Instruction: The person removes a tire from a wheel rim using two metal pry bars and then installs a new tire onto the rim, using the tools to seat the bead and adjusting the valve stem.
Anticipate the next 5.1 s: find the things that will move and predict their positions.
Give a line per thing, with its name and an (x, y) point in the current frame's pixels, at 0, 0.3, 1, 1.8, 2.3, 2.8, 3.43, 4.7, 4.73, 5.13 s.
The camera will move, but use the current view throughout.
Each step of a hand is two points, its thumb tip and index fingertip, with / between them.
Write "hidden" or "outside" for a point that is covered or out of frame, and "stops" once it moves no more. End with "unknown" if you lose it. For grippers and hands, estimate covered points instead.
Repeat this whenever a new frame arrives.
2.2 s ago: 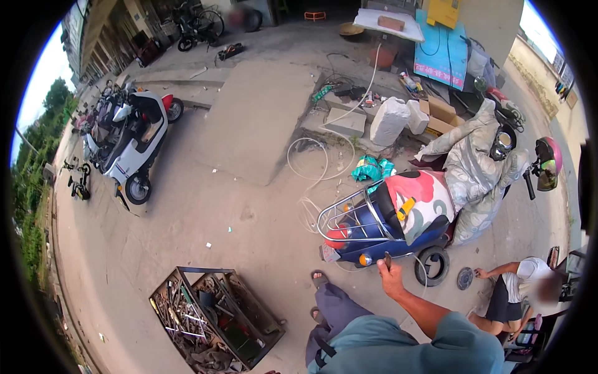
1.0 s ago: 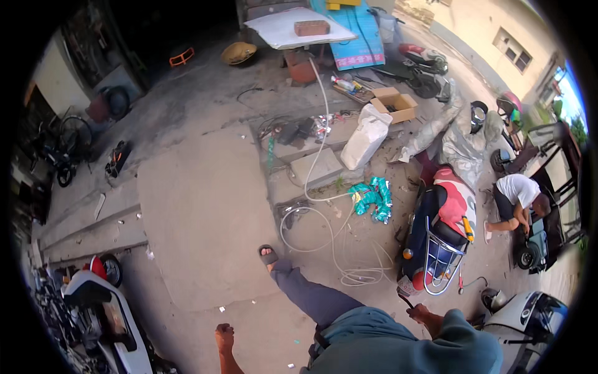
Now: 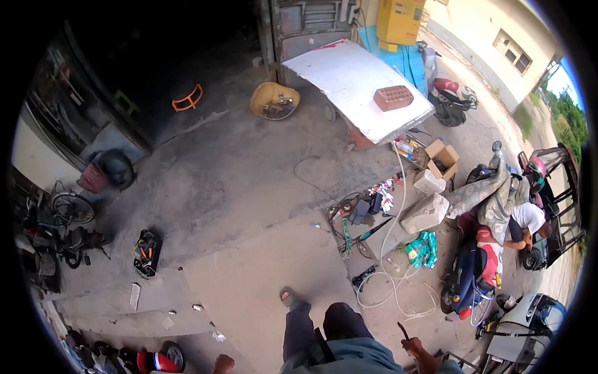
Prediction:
long metal tire lever: (405, 333) (395, 350) (383, 282) hidden hidden hidden hidden hidden hidden hidden
yellow tub of tools: (275, 101) (275, 101) (275, 101) (266, 105) (266, 134) (275, 140) stops
blue-handled screwdriver: hidden hidden hidden (281, 164) (281, 164) (281, 164) (273, 170) (266, 161) (266, 161) (275, 146)
wooden-handled hammer: hidden hidden hidden (264, 113) (264, 113) (272, 153) (278, 164) stops
left hand: (228, 360)/(227, 360) (213, 267)/(212, 269) (228, 177)/(225, 178) (265, 136)/(265, 132) (281, 168)/(279, 170) (266, 163)/(268, 152) (262, 170)/(264, 167) (282, 165)/(288, 160) (280, 165)/(285, 160) (268, 160)/(270, 157)
right hand: (401, 342)/(403, 348) (388, 358)/(388, 365) (377, 293)/(378, 302) (233, 357)/(222, 366) (218, 370)/outside outside outside (145, 353)/(132, 357) (144, 352)/(131, 356) (141, 350)/(129, 353)

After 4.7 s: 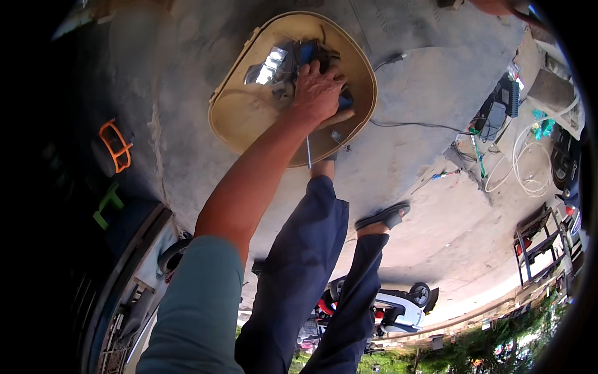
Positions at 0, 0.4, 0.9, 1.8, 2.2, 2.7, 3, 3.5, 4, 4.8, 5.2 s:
long metal tire lever: hidden hidden hidden hidden hidden (428, 298) (469, 290) (529, 284) hidden hidden hidden
blue-handled screwdriver: (308, 136) (291, 74) (301, 59) hidden hidden hidden hidden hidden hidden hidden hidden
left hand: (336, 104)/(335, 83) (303, 107)/(300, 96) (291, 93)/(286, 86) (316, 258)/(298, 254) (436, 248)/(435, 236) (515, 247)/(517, 240) (523, 229)/(523, 221) (568, 242)/(568, 238) unknown
right hand: outside outside outside (358, 325)/(348, 324) (387, 315)/(378, 314) (426, 298)/(421, 298) (468, 288)/(465, 287) (532, 282)/(528, 282) unknown

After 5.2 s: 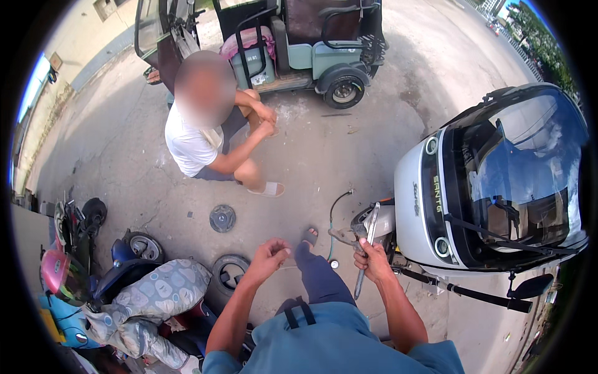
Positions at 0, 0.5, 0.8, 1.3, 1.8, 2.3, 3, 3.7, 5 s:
long metal tire lever: (366, 249) (401, 206) (374, 150) (356, 113) (342, 107) (339, 106) (339, 102) (340, 103) (352, 90)
flat forked metal tool: (347, 239) (401, 193) (363, 143) (347, 110) (336, 108) (330, 107) stops
left hand: (289, 252)/(289, 250) (351, 203)/(350, 199) (334, 171)/(330, 169) (325, 117)/(316, 116) (330, 108)/(325, 109) (326, 108)/(324, 114) (329, 107)/(331, 112) (330, 104)/(330, 107) (324, 104)/(318, 106)
right hand: (363, 240)/(366, 250) (405, 193)/(401, 204) (374, 142)/(372, 150) (351, 109)/(351, 115) (341, 108)/(342, 111) (335, 102)/(334, 105) (335, 99)/(336, 102) (336, 96)/(335, 99) (352, 88)/(361, 82)

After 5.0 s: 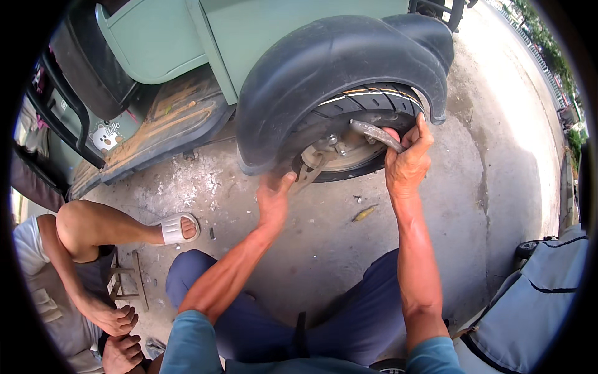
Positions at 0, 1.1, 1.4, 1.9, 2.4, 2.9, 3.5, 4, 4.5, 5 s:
long metal tire lever: (388, 140) (400, 138) (404, 141) (404, 206) (392, 143) (390, 141) (396, 136) (360, 141) (359, 142) (364, 131)
flat forked metal tool: (307, 172) (309, 170) (309, 166) (303, 164) (308, 159) (303, 160) (306, 149) (311, 151) (311, 150) (308, 147)
metal wheel rim: (346, 150) (350, 145) (351, 144) (345, 146) (344, 148) (342, 144) (347, 140) (341, 139) (334, 142) (344, 138)
left hand: (292, 173)/(279, 170) (319, 166)/(286, 149) (315, 166)/(300, 153) (316, 163)/(304, 153) (318, 163)/(293, 151) (324, 166)/(283, 154) (316, 164)/(296, 151) (321, 165)/(297, 152) (327, 169)/(288, 159) (320, 164)/(292, 149)
right hand: (387, 128)/(424, 116) (393, 138)/(425, 129) (392, 139)/(423, 137) (398, 210)/(400, 197) (405, 139)/(389, 107) (400, 130)/(395, 104) (402, 134)/(414, 112) (345, 129)/(376, 115) (344, 126)/(373, 119) (353, 126)/(379, 119)

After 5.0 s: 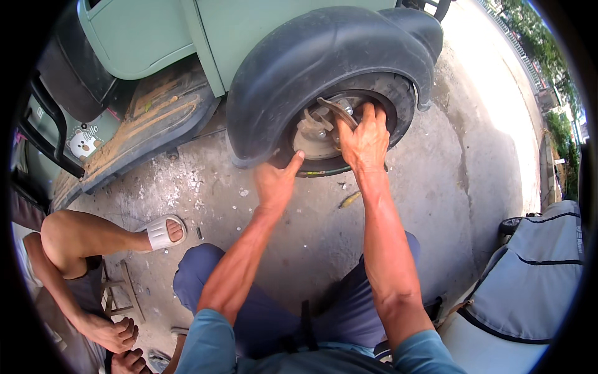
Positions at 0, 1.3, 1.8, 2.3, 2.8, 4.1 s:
long metal tire lever: (348, 120) (370, 186) (366, 175) (355, 181) (346, 183) (353, 145)
black tire with striped tread: (342, 124) (351, 132) (342, 125) (335, 119) (331, 124) (336, 125)
left hand: (306, 154)/(274, 141) (302, 157)/(288, 144) (294, 150)/(273, 146) (287, 145)/(265, 141) (291, 160)/(276, 145) (289, 154)/(272, 148)
right hand: (337, 115)/(362, 107) (371, 201)/(376, 184) (371, 184)/(373, 175) (354, 194)/(358, 188) (350, 196)/(351, 191) (370, 134)/(401, 111)

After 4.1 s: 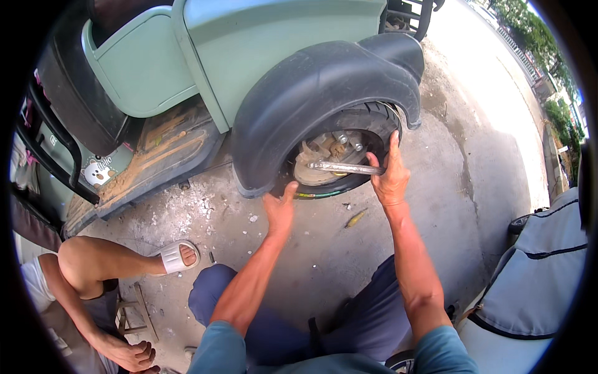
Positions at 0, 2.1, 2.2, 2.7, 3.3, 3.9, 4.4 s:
long metal tire lever: (353, 169) (383, 181) (382, 180) (377, 182) (387, 174) (380, 182) (375, 189)
black tire with striped tread: (336, 151) (324, 147) (324, 147) (322, 141) (321, 139) (325, 140) (335, 143)
metal wheel rim: (331, 156) (318, 165) (318, 164) (317, 157) (316, 154) (321, 155) (328, 157)
left hand: (294, 181)/(278, 177) (286, 185)/(268, 161) (282, 185)/(263, 160) (276, 164)/(256, 145) (318, 182)/(303, 173) (321, 180)/(316, 176) (314, 180)/(294, 181)
right hand: (370, 157)/(396, 133) (395, 190)/(392, 173) (394, 189)/(392, 172) (386, 191)/(386, 182) (396, 184)/(399, 179) (390, 195)/(397, 193) (385, 200)/(388, 193)

